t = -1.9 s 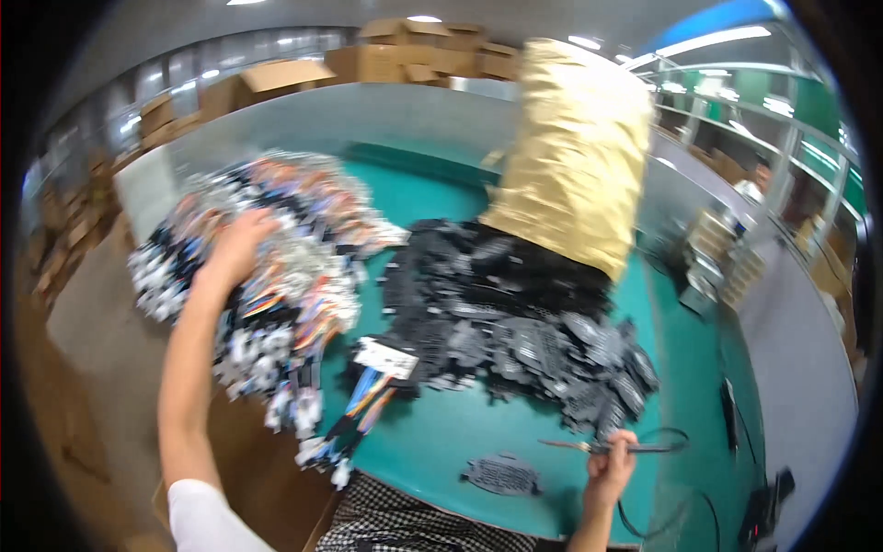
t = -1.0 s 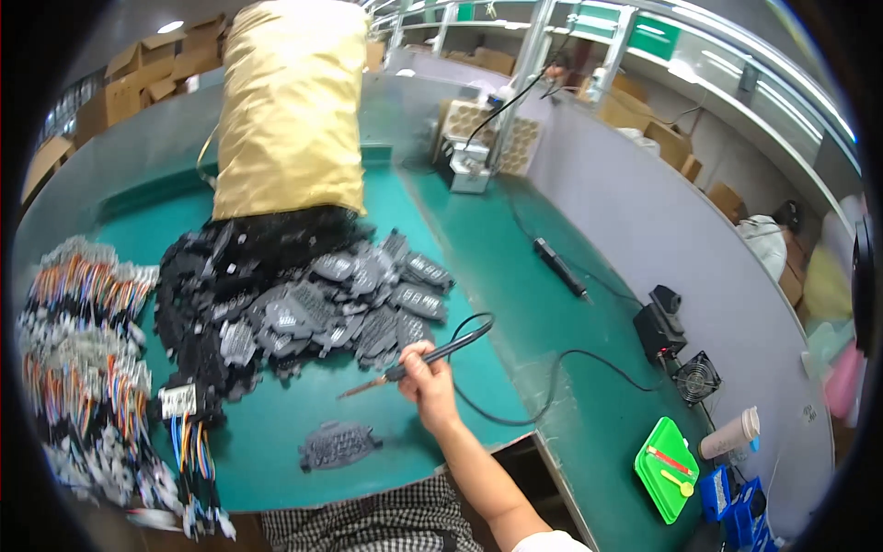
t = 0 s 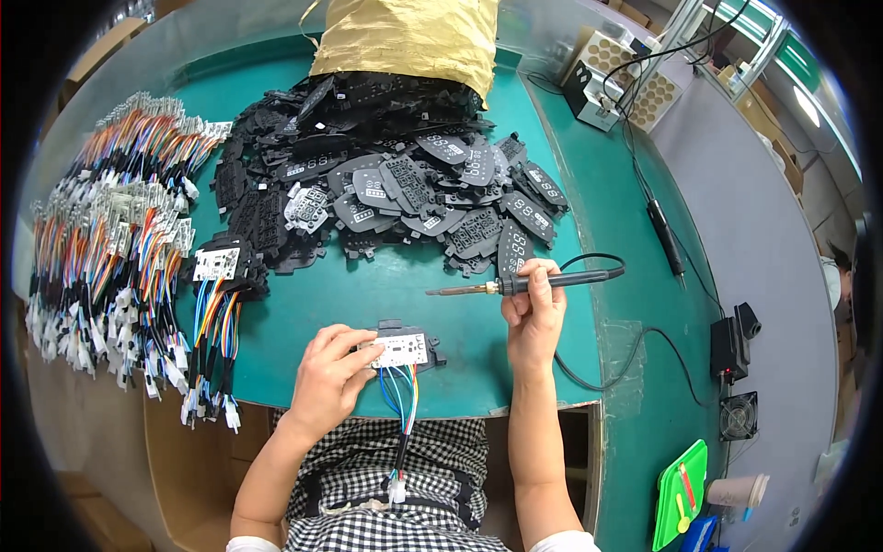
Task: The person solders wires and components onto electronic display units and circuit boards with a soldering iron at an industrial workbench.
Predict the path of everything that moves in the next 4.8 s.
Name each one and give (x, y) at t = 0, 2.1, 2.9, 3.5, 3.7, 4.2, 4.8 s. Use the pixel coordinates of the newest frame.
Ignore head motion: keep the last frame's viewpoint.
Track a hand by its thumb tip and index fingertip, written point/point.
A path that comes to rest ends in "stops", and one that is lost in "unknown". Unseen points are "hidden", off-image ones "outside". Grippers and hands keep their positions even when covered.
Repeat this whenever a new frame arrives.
black soldering iron: (521, 284) (492, 315) (490, 314) (489, 314) (489, 313) (493, 315) (483, 300)
black plastic display panel: (404, 346) (387, 341) (387, 341) hidden hidden hidden hidden
left hand: (366, 374)/(380, 348) (409, 401)/(395, 356) (412, 405)/(395, 356) unknown
right hand: (538, 267)/(527, 275) (479, 309)/(492, 306) (475, 310)/(490, 305) (473, 309)/(488, 307) (471, 310)/(486, 308) (475, 313)/(489, 310) (469, 293)/(481, 292)

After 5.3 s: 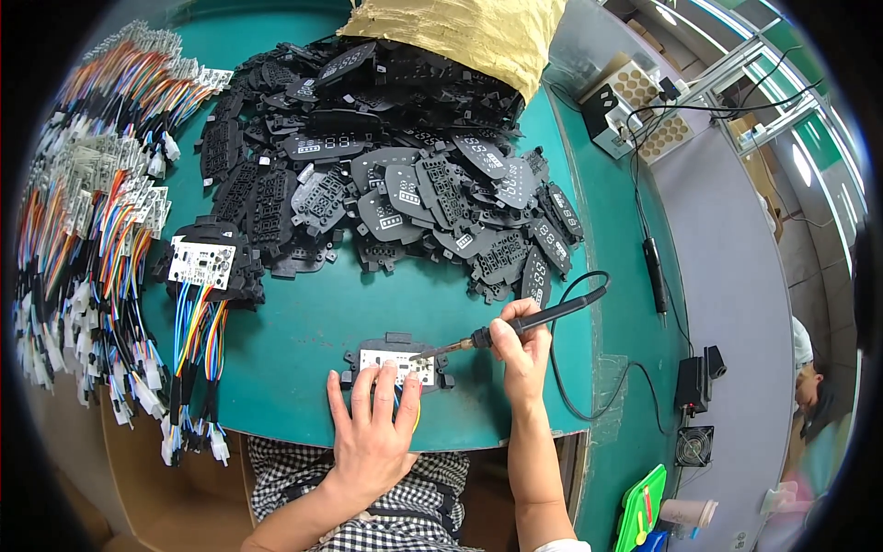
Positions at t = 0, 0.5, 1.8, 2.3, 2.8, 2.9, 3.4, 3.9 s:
black soldering iron: (505, 330) (503, 328) (495, 322) (461, 325) stops
right hand: (492, 324)/(502, 321) (492, 322)/(501, 321) (477, 314)/(491, 314) (440, 319)/(455, 316) stops

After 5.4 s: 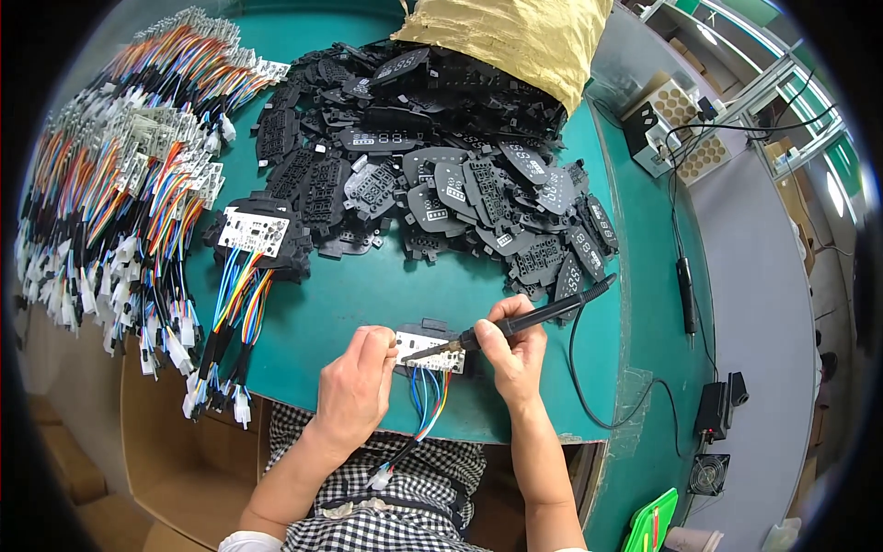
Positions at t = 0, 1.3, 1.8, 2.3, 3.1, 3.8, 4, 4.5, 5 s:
black soldering iron: (499, 328) (501, 326) (500, 327) (606, 325) (584, 306) (574, 309) (575, 325) (584, 340) (542, 333)
black plastic display panel: (430, 346) (431, 345) (430, 345) (429, 348) (251, 218) (263, 210) stops
white circuit board with colored wires: (429, 353) (429, 352) (429, 353) (427, 352) (244, 221) (258, 214) stops
black plastic display panel: (568, 286) (568, 286) (568, 286) (568, 286) (568, 286) (554, 279) (561, 285) (554, 291) (484, 344)
left hand: (389, 359)/(389, 342) (389, 358)/(389, 343) (388, 360)/(390, 343) (391, 359)/(393, 343) (186, 235)/(185, 206) (433, 376)/(441, 353) (520, 323)/(521, 289) (520, 302)/(511, 287) (474, 361)/(454, 316)
right hand: (478, 324)/(491, 324) (475, 324)/(489, 322) (474, 325)/(488, 323) (612, 313)/(611, 315) (559, 301)/(583, 302) (538, 316)/(569, 303) (555, 318)/(572, 317) (574, 319)/(586, 319) (491, 345)/(529, 336)

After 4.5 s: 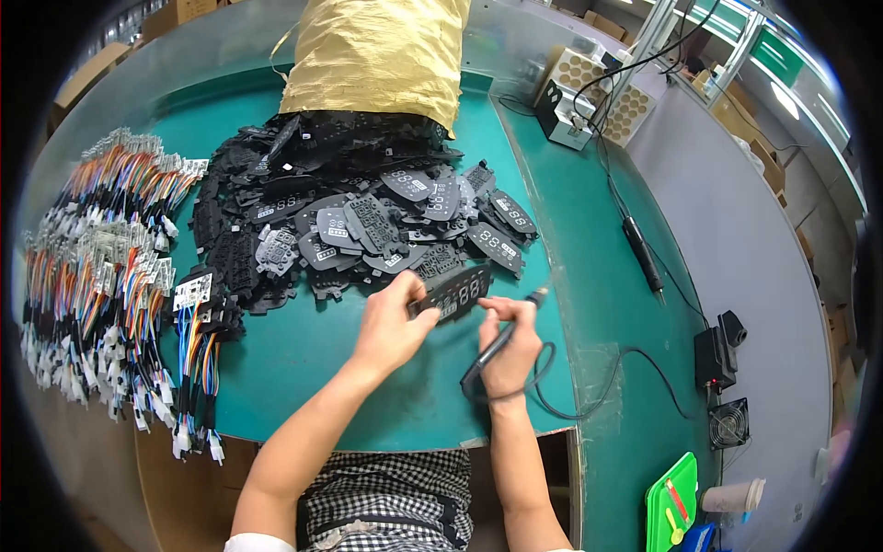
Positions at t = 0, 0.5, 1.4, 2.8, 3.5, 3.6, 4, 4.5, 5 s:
black soldering iron: (508, 333) (445, 336) (513, 318) (436, 357) (435, 358) (435, 356) (436, 355) (486, 328) (480, 320)
black plastic display panel: (453, 294) (378, 358) (377, 387) (360, 389) (362, 388) (363, 387) (364, 387) (372, 389) (372, 389)
left hand: (432, 313)/(419, 302) (380, 376)/(358, 340) (342, 400)/(347, 383) (359, 418)/(329, 360) unknown
right hand: (491, 315)/(501, 311) (398, 359)/(433, 342) (481, 321)/(499, 294) (415, 360)/(431, 354) (411, 361)/(430, 356) (411, 360)/(431, 356) (413, 357)/(429, 355) (483, 316)/(486, 321) (471, 307)/(476, 307)

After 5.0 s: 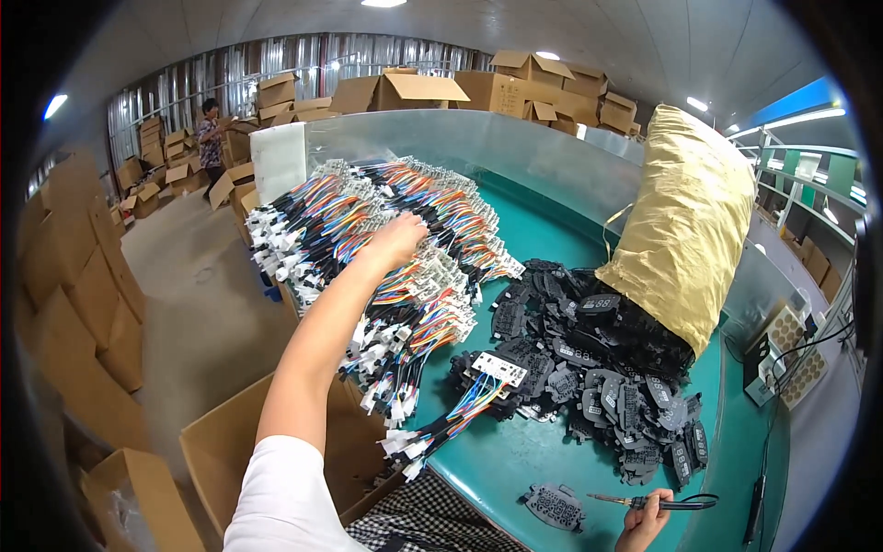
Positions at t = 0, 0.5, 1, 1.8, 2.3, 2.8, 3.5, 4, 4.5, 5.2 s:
black soldering iron: (651, 504) (654, 514) (650, 502) (649, 506) (648, 512) (643, 512) (632, 521) stops
white circuit board with colored wires: hidden (298, 199) (547, 491) (554, 505) (554, 500) (554, 499) (547, 504) stops
left hand: (410, 245)/(424, 236) (266, 216)/(269, 191) (510, 501)/(547, 490) (527, 506)/(551, 502) (530, 512)/(549, 500) (540, 525)/(550, 499) (529, 551)/(549, 509) (528, 543)/(551, 510) unknown
right hand: (652, 493)/(654, 495) (660, 501)/(658, 507) (652, 491)/(650, 496) (656, 495)/(653, 500) (649, 502)/(649, 506) (642, 503)/(644, 507) (626, 513)/(631, 515) (618, 515)/(627, 515) (616, 515)/(624, 517) unknown

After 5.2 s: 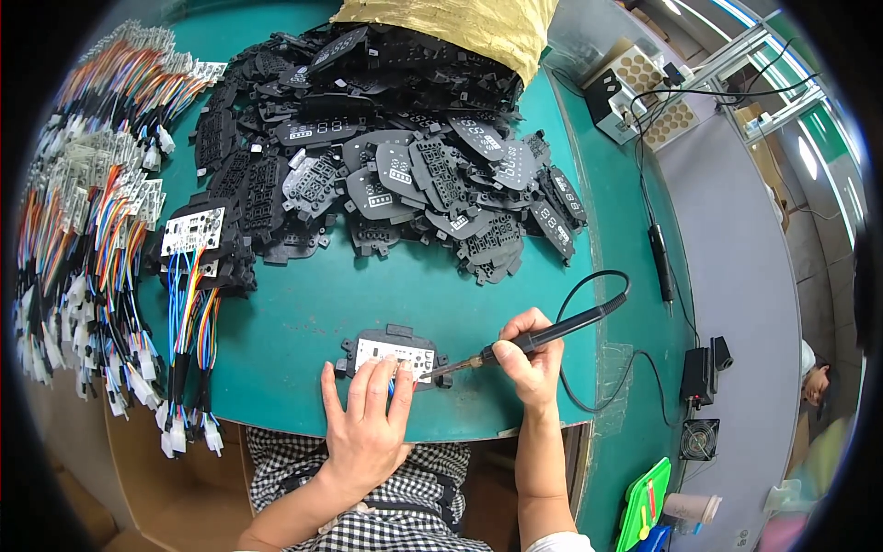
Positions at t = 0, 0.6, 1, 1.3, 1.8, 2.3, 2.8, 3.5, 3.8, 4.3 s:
black soldering iron: (522, 346) (528, 345) (515, 324) (509, 323) (507, 322) (508, 322) (509, 326) (481, 319) (466, 315) (463, 315)

